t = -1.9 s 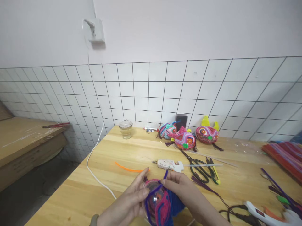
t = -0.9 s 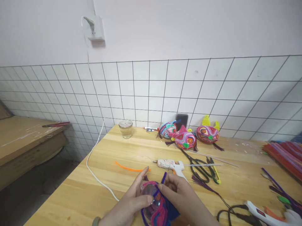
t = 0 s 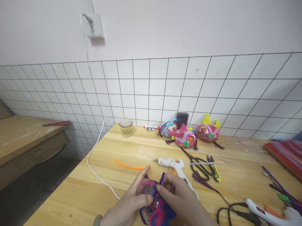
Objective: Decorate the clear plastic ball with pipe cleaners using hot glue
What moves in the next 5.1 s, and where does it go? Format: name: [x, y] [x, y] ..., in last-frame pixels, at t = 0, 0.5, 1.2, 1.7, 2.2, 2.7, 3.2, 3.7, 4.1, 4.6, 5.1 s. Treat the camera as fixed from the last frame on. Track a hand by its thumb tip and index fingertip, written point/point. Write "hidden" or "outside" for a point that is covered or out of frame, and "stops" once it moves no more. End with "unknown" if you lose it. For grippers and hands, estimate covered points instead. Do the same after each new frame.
left hand: [152, 200]/[149, 168] [152, 199]/[149, 168] [153, 194]/[149, 169] [153, 193]/[152, 171] [153, 197]/[151, 168] stops

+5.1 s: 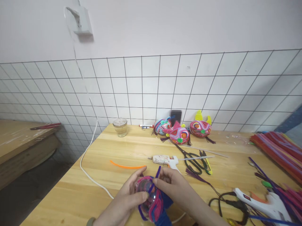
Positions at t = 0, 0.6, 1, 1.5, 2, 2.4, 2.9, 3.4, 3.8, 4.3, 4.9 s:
clear plastic ball with blue ears and pink decoration: [151, 199] [152, 199] [152, 199] [148, 187] [140, 173] [143, 171] [149, 174] [148, 174] [149, 173] [157, 160] [156, 162]
purple pipe cleaner: [151, 190] [151, 190] [150, 190] [136, 186] [127, 178] [134, 180] [140, 181] [141, 182] [143, 182] [156, 160] [154, 166]
left hand: [148, 193]/[147, 168] [147, 193]/[147, 169] [148, 194]/[147, 170] [139, 176]/[143, 166] [131, 167]/[141, 162] [132, 169]/[143, 164] [142, 184]/[139, 160] [145, 186]/[140, 159] [136, 172]/[143, 161] [136, 167]/[134, 183] [146, 182]/[141, 192]
right hand: [150, 181]/[157, 184] [151, 181]/[158, 184] [152, 180]/[158, 184] [157, 166]/[156, 171] [150, 178]/[146, 170] [150, 176]/[145, 168] [153, 189]/[150, 165] [153, 192]/[149, 163] [153, 189]/[149, 159] [162, 163]/[159, 155] [160, 167]/[158, 154]

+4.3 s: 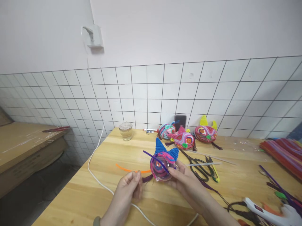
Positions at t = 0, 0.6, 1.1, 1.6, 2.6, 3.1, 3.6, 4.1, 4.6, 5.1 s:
clear plastic ball with blue ears and pink decoration: [162, 164] [162, 166] [158, 170] [156, 173] [154, 175] [153, 177] [148, 174] [147, 172] [151, 176] [152, 177]
purple pipe cleaner: [162, 164] [160, 170] [155, 176] [151, 180] [149, 184] [148, 186] [146, 185] [146, 186] [148, 190] [149, 190]
left hand: [142, 170]/[140, 186] [152, 185]/[147, 196] [145, 178]/[141, 189] [145, 178]/[146, 185] [141, 175]/[147, 168] [143, 175]/[148, 175] [137, 173]/[144, 172] [136, 173]/[141, 168] [141, 179]/[143, 168] [142, 180]/[146, 168]
right hand: [168, 167]/[164, 159] [166, 172]/[163, 159] [161, 178]/[160, 162] [159, 182]/[158, 163] [157, 186]/[155, 165] [157, 190]/[153, 166] [166, 169]/[160, 161] [165, 180]/[164, 163] [152, 200]/[156, 161] [150, 198]/[152, 165]

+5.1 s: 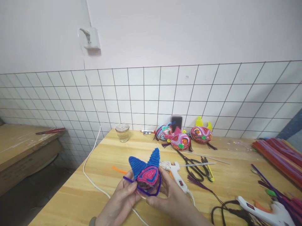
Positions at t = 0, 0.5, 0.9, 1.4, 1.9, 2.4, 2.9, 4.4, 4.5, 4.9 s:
clear plastic ball with blue ears and pink decoration: [148, 178] [149, 178] [149, 178] [149, 178] [149, 177] [150, 176] [150, 176] [161, 196] [159, 195] [157, 198]
purple pipe cleaner: [145, 191] [145, 192] [144, 191] [144, 191] [144, 190] [144, 187] [144, 187] [159, 207] [157, 204] [152, 212]
left hand: [138, 181]/[142, 169] [139, 182]/[143, 169] [139, 182]/[142, 164] [140, 182]/[142, 163] [139, 182]/[142, 163] [141, 186]/[144, 166] [141, 185]/[144, 165] [150, 202]/[152, 183] [149, 197]/[154, 181] [144, 199]/[155, 182]
right hand: [146, 200]/[149, 166] [147, 196]/[149, 168] [147, 195]/[149, 168] [147, 195]/[148, 170] [149, 194]/[148, 168] [150, 191]/[150, 168] [149, 192]/[148, 168] [181, 210]/[172, 193] [180, 197]/[172, 186] [179, 174]/[176, 178]

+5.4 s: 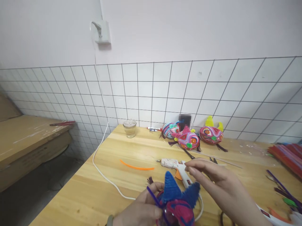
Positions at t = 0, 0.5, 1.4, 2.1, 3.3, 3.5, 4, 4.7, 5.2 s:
clear plastic ball with blue ears and pink decoration: [176, 210] [178, 214] [169, 221] [165, 216] [164, 209] [164, 204] [162, 195] [161, 192] [160, 193]
purple pipe cleaner: [161, 208] [158, 208] [162, 212] [163, 213] [168, 220] [167, 216] [162, 207] [159, 202] [160, 198]
left hand: [164, 217]/[169, 188] outside/[171, 195] outside/[181, 218] outside/[182, 222] [164, 225]/[170, 192] [162, 215]/[167, 187] [159, 207]/[162, 180] [158, 202]/[162, 177] [156, 186]/[163, 178]
right hand: [189, 168]/[184, 170] [185, 165]/[180, 166] [162, 209]/[156, 213] [161, 205]/[153, 211] [170, 204]/[165, 215] [171, 209]/[164, 217] [166, 216]/[165, 221] [166, 217]/[159, 217] [167, 209]/[165, 212]

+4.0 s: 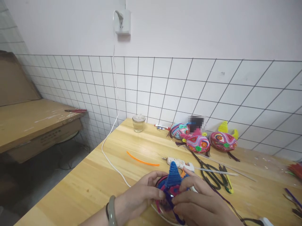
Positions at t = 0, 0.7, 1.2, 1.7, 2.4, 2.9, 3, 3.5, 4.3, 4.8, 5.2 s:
clear plastic ball with blue ears and pink decoration: [171, 191] [171, 188] [170, 189] [170, 188] [169, 187] [169, 187] [169, 185] [166, 178] [169, 183] [169, 183] [168, 180]
purple pipe cleaner: [170, 202] [168, 197] [169, 193] [169, 190] [170, 190] [172, 191] [174, 192] [166, 180] [170, 187] [169, 188] [167, 189]
left hand: [166, 202]/[170, 177] [166, 197]/[171, 175] [165, 182]/[172, 175] [167, 184]/[170, 173] [166, 184]/[170, 172] [166, 182]/[170, 171] [164, 179]/[170, 170] [157, 169]/[168, 171] [164, 180]/[167, 166] [165, 181]/[167, 166] [160, 178]/[166, 165]
right hand: [174, 211]/[173, 216] [177, 212]/[168, 211] [178, 205]/[174, 208] [180, 203]/[172, 200] [180, 197]/[174, 197] [180, 190]/[174, 190] [184, 184]/[178, 184] [179, 189]/[171, 190] [179, 188]/[173, 188] [179, 190]/[172, 191] [190, 185]/[181, 182]

